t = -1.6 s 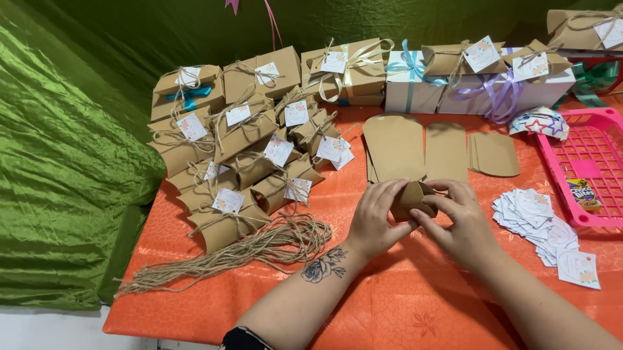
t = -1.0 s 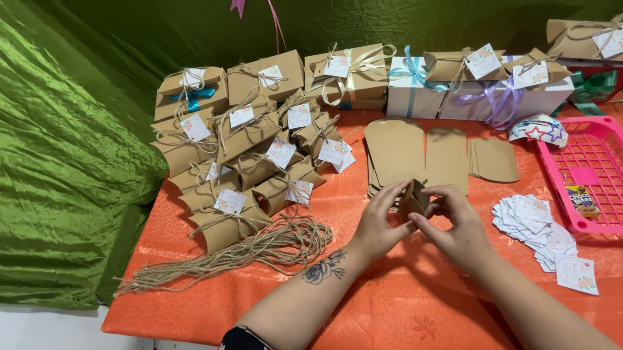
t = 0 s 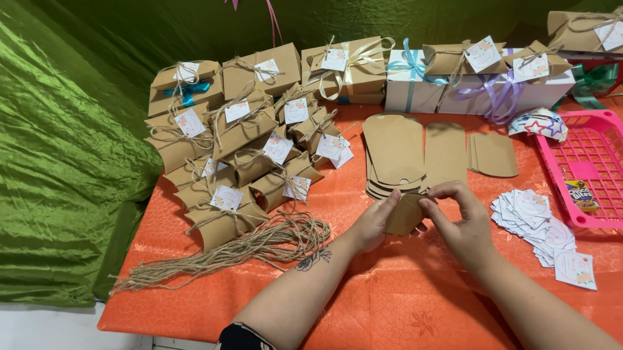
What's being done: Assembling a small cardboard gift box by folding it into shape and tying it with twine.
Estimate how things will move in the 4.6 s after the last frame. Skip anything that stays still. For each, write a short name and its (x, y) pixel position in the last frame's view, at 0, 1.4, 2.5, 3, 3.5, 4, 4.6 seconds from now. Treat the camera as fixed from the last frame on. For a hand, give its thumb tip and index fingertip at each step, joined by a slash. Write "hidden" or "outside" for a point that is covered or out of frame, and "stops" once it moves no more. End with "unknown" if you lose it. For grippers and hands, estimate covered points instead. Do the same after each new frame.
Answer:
small kraft cardboard pillow box: (405, 214) (401, 213) (406, 205) (406, 208) (400, 214) (400, 210) (406, 198)
left hand: (403, 187)/(421, 210) (390, 177)/(419, 194) (398, 192)/(414, 188) (400, 190)/(417, 188) (391, 183)/(418, 198) (389, 183)/(410, 190) (409, 202)/(403, 176)
right hand: (426, 198)/(431, 195) (413, 211)/(416, 195) (410, 212)/(409, 201) (408, 214)/(408, 208) (417, 215)/(420, 207) (420, 206)/(416, 200) (410, 213)/(412, 207)

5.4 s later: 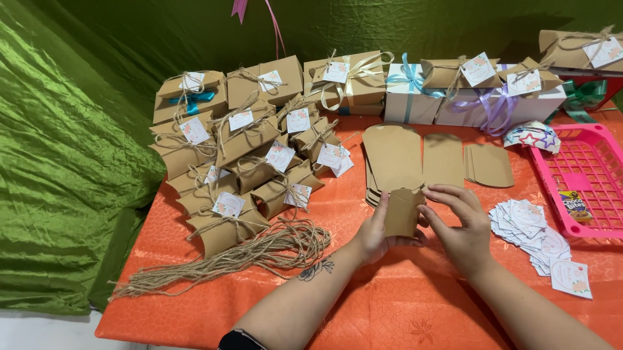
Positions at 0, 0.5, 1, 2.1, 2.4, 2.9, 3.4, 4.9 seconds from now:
small kraft cardboard pillow box: (403, 212) (404, 217) (403, 220) (402, 218) (404, 219) (398, 218) (411, 216) (403, 227)
left hand: (385, 189)/(422, 208) (396, 209)/(422, 204) (395, 205)/(420, 211) (392, 194)/(421, 205) (392, 194)/(424, 208) (385, 190)/(419, 213) (405, 208)/(422, 200) (394, 192)/(409, 229)
right hand: (422, 205)/(426, 190) (416, 210)/(417, 198) (415, 213)/(413, 205) (415, 216)/(419, 201) (415, 217)/(421, 203) (419, 210)/(422, 202) (419, 215)/(417, 210) (411, 220)/(411, 209)

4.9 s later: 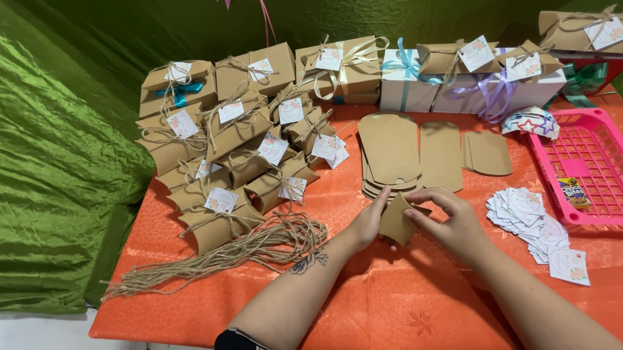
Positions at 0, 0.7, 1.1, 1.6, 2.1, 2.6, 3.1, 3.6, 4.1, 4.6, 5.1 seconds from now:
small kraft cardboard pillow box: (399, 220) (404, 207) (403, 206) (410, 211) (414, 235) stops
single strand of jute twine: hidden hidden hidden hidden hidden hidden hidden hidden (365, 238) (391, 204) (431, 204)
left hand: (390, 183)/(405, 220) (393, 191)/(397, 179) (390, 189)/(396, 176) (395, 195)/(385, 211) (405, 210)/(404, 198) (278, 233)/(300, 231) (291, 235)/(290, 237) (341, 247)/(334, 247) (362, 253)/(359, 244) (363, 193)/(361, 193) (380, 205)/(381, 200)
right hand: (408, 212)/(407, 201) (425, 194)/(417, 182) (423, 194)/(415, 183) (433, 196)/(422, 189) (425, 218)/(418, 220) (420, 207)/(417, 202) (402, 224)/(400, 215) (378, 252)/(367, 229) (376, 237)/(371, 234) (425, 217)/(417, 218) (485, 202)/(489, 215)

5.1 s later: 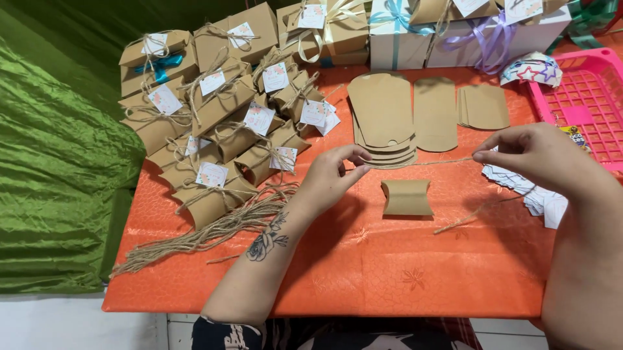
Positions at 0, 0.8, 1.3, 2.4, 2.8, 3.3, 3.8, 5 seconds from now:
single strand of jute twine: (421, 163) (436, 195) (437, 201) (389, 186) (391, 180) (389, 180) (389, 182) (396, 192)
left hand: (368, 168)/(369, 162) (372, 196)/(377, 195) (388, 216)/(375, 200) (386, 182)/(392, 176) (391, 192)/(378, 171) (387, 177)/(390, 178) (394, 189)/(390, 177) (347, 199)/(343, 194)
right hand: (476, 156)/(481, 170) (459, 202)/(460, 211) (430, 214)/(439, 209) (400, 188)/(394, 184) (397, 180)/(392, 179) (401, 175)/(395, 169) (398, 181)/(394, 176) (446, 182)/(483, 193)

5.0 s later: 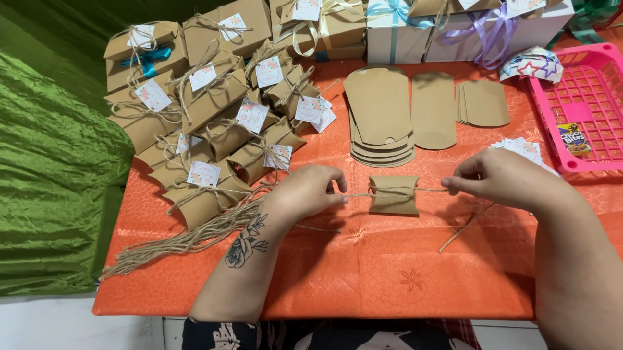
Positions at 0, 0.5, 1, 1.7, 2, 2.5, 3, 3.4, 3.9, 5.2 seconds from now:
small kraft cardboard pillow box: (393, 194) (396, 195) (396, 194) (397, 193) (395, 193) (397, 188) (395, 196) (392, 197) (392, 196) (393, 172)
single strand of jute twine: (394, 193) (396, 206) (397, 191) (398, 191) (397, 190) (400, 190) (398, 187) (394, 184) (395, 188) (391, 170)
left hand: (344, 201)/(339, 195) (372, 214)/(367, 201) (371, 192)/(372, 193) (383, 189)/(370, 193) (378, 188)/(366, 191) (379, 194)/(366, 193) (380, 190)/(369, 190) (377, 189)/(366, 187) (378, 190)/(373, 181) (365, 165)/(363, 167)
right hand: (445, 184)/(483, 196) (426, 207)/(421, 202) (427, 187)/(423, 193) (421, 189)/(424, 198) (419, 191)/(424, 197) (421, 194)/(422, 200) (411, 207)/(414, 191) (417, 198)/(418, 189) (413, 214)/(419, 195) (414, 172)/(414, 173)

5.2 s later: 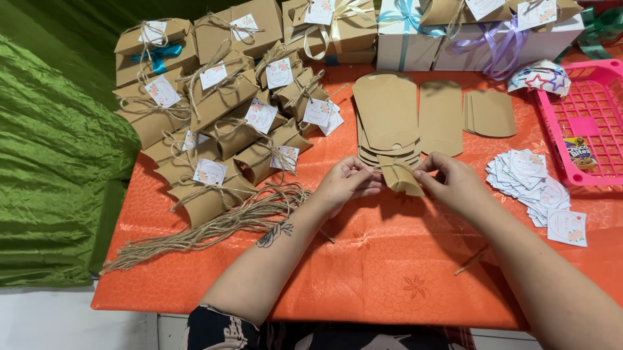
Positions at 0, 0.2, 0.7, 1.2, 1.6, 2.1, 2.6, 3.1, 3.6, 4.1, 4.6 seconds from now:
small kraft cardboard pillow box: (400, 177) (400, 171) (397, 163) (400, 166) (396, 173) (394, 177) (397, 183) (408, 171) (402, 192) (399, 196) (398, 198)
single strand of jute twine: (397, 175) (398, 170) (393, 156) (394, 156) (389, 165) (387, 170) (394, 180) (404, 171) (396, 188) (394, 193) (393, 196)
left hand: (371, 169)/(370, 171) (372, 164)/(370, 167) (372, 163)/(370, 165) (384, 173)/(385, 167) (386, 185)/(391, 173) (390, 182)/(394, 172) (385, 189)/(386, 183) (399, 204)/(390, 151) (399, 214)/(389, 175) (399, 218)/(385, 185) (397, 220)/(382, 188)
right hand: (421, 178)/(421, 179) (417, 175)/(417, 177) (423, 157)/(424, 154) (426, 165)/(423, 158) (421, 169)/(417, 165) (411, 171)/(409, 172) (401, 188)/(406, 172) (407, 178)/(416, 164) (421, 194)/(418, 182) (418, 220)/(417, 194) (417, 221)/(404, 180)

